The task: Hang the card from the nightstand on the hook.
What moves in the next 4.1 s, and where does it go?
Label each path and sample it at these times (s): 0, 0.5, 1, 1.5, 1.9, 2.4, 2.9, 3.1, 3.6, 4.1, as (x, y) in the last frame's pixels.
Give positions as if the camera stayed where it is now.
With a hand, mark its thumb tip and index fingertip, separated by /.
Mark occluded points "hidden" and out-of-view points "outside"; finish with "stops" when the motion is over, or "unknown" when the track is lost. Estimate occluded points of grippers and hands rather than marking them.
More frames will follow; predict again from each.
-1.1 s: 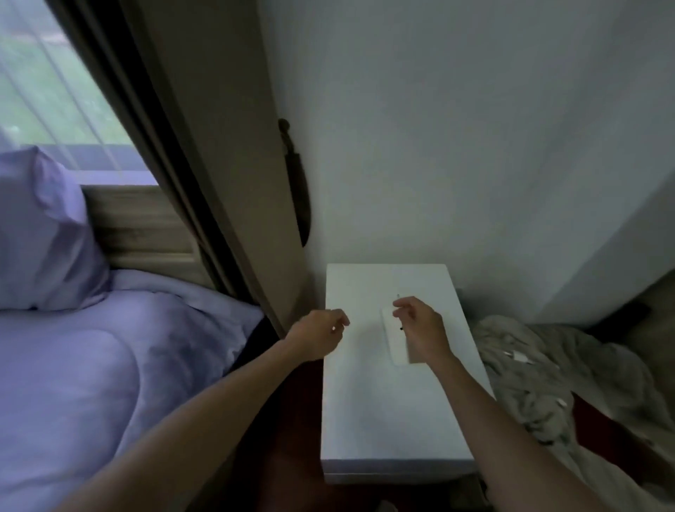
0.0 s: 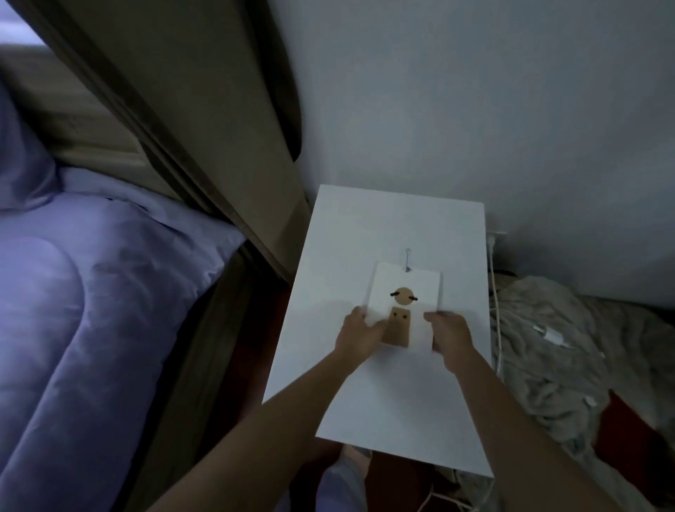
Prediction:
white picture card with cartoon girl and brown stand: (403, 307) (310, 171) outside outside outside (268, 52) (344, 142) (351, 170) (361, 245) (360, 256)
left hand: (381, 316)/(366, 314) (270, 187)/(278, 187) outside outside outside (200, 66)/outside (271, 127)/(240, 19) (290, 154)/(269, 71) (330, 255)/(313, 203) (345, 277)/(314, 227)
right hand: (425, 316)/(422, 320) (360, 176)/(349, 171) (37, 75)/outside outside outside outside (401, 22)/outside (398, 78)/(388, 60) (388, 214)/(386, 197) (386, 239)/(385, 212)

